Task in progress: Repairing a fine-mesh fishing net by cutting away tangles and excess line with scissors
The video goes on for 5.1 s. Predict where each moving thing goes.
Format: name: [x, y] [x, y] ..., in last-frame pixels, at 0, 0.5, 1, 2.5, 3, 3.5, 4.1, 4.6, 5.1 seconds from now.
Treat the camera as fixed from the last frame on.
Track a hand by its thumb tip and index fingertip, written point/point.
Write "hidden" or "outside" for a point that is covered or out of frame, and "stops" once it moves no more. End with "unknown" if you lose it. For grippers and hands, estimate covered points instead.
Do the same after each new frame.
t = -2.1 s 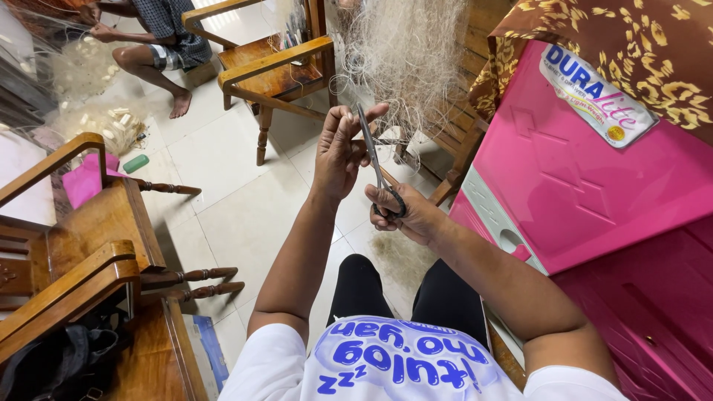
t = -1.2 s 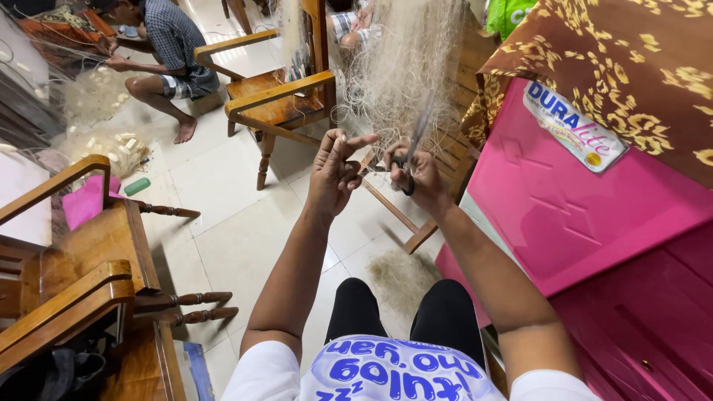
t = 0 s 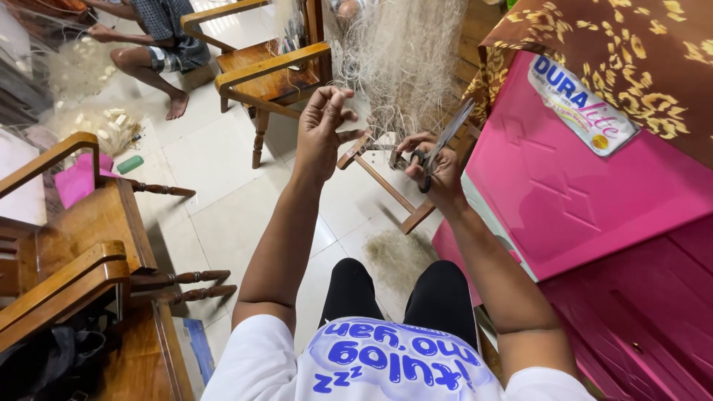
black-handled metal scissors: [437, 148] [430, 136] [402, 150] [437, 141] [390, 165] [379, 190] [380, 188] [378, 172] [411, 137]
fine-mesh fishing net: [403, 67] [394, 71] [393, 76] [399, 59] [402, 50] [403, 60] [399, 57] [389, 48] [389, 45]
left hand: [337, 94]/[341, 96] [334, 116]/[341, 117] [336, 117]/[342, 118] [338, 116]/[343, 116] [324, 104]/[327, 104] [355, 71]/[364, 82] [337, 70]/[340, 67] [311, 77]/[316, 84] [313, 72]/[321, 74]
right hand: [403, 170]/[412, 172] [390, 157]/[410, 157] [431, 166]/[446, 161] [407, 157]/[431, 153] [370, 194]/[391, 176] [380, 184]/[398, 177] [383, 177]/[399, 175] [374, 167]/[396, 161] [379, 163]/[398, 151]

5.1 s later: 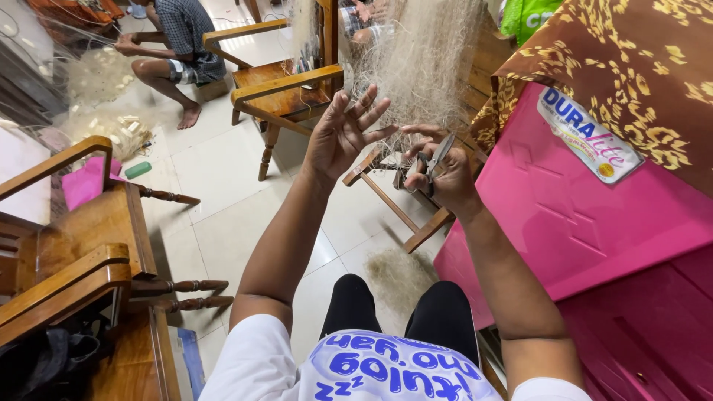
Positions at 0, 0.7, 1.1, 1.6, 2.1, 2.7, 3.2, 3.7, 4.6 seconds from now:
black-handled metal scissors: [433, 164] [468, 155] [473, 152] [442, 159] [399, 177] [400, 169] [395, 168] [394, 159] [396, 150]
left hand: [340, 97]/[349, 99] [333, 95]/[337, 98] [324, 93]/[329, 96] [344, 98]/[352, 103] [354, 101]/[359, 104] [357, 103]/[362, 107] [357, 103]/[363, 106] [360, 103]/[366, 106] [363, 103]/[369, 106]
right hand: [401, 188]/[419, 177] [427, 177]/[435, 172] [433, 175]/[432, 167] [409, 176]/[431, 181] [380, 195]/[407, 209] [383, 187]/[412, 202] [379, 189]/[399, 207] [379, 178]/[397, 201] [379, 167]/[397, 191]

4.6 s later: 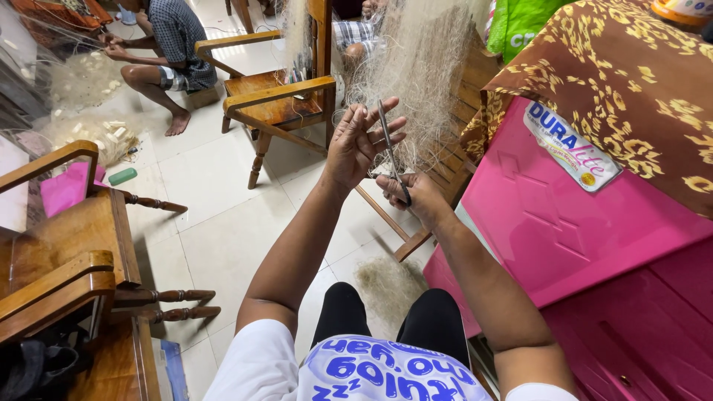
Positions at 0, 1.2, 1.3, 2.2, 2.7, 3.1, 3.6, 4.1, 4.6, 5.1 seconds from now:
black-handled metal scissors: [392, 157] [397, 147] [397, 147] [359, 192] [430, 185] [533, 176] [589, 149] [576, 135] [568, 135] [565, 134]
fine-mesh fishing net: [412, 87] [426, 79] [426, 79] [421, 79] [408, 86] [407, 93] [390, 105] [382, 103] [384, 100] [390, 98]
left hand: [361, 111]/[367, 114] [369, 112]/[373, 115] [369, 113]/[373, 116] [323, 102]/[330, 101] [387, 127]/[390, 128] [446, 142]/[447, 143] [461, 146]/[463, 151] [464, 143]/[467, 150] [467, 144]/[471, 149] [469, 144]/[475, 148]
right hand: [376, 174]/[393, 197] [383, 160]/[396, 188] [384, 160]/[397, 188] [350, 220]/[377, 223] [434, 215]/[461, 211] [531, 209]/[569, 207] [649, 165]/[665, 156] [640, 151]/[658, 135] [617, 159]/[652, 136] [616, 148]/[641, 134]

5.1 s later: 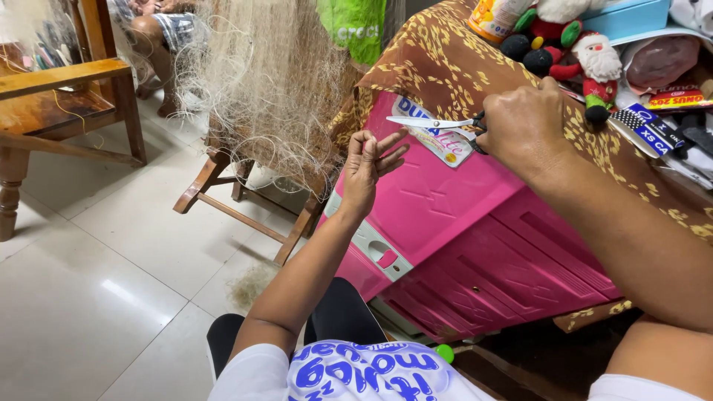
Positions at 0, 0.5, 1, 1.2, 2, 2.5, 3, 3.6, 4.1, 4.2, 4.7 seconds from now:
black-handled metal scissors: [442, 124] [456, 109] [450, 106] [448, 107] [452, 110] [452, 111] [452, 114] [462, 104] [463, 107] [461, 107] [456, 107]
left hand: [371, 141]/[375, 144] [372, 142]/[375, 148] [374, 144]/[379, 148] [376, 145]/[380, 151] [385, 148]/[389, 153] stops
right hand: [482, 133]/[496, 120] [513, 107]/[519, 93] [499, 92]/[513, 92] [490, 110]/[514, 93] [518, 83]/[517, 96] [520, 76]/[517, 97] [522, 87]/[518, 97] [519, 113]/[530, 101] [520, 119]/[531, 103] [516, 117]/[529, 104] [513, 116]/[521, 106]

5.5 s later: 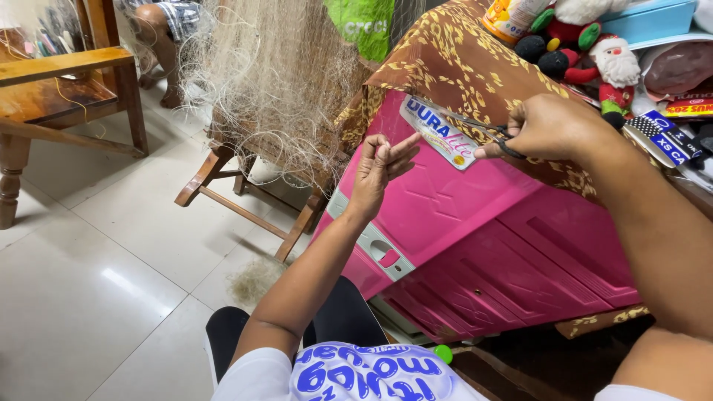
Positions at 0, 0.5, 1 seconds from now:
black-handled metal scissors: [475, 124] [462, 116] [460, 113]
right hand: [477, 155]/[523, 146] [461, 149]/[513, 134] [462, 145]/[514, 132]

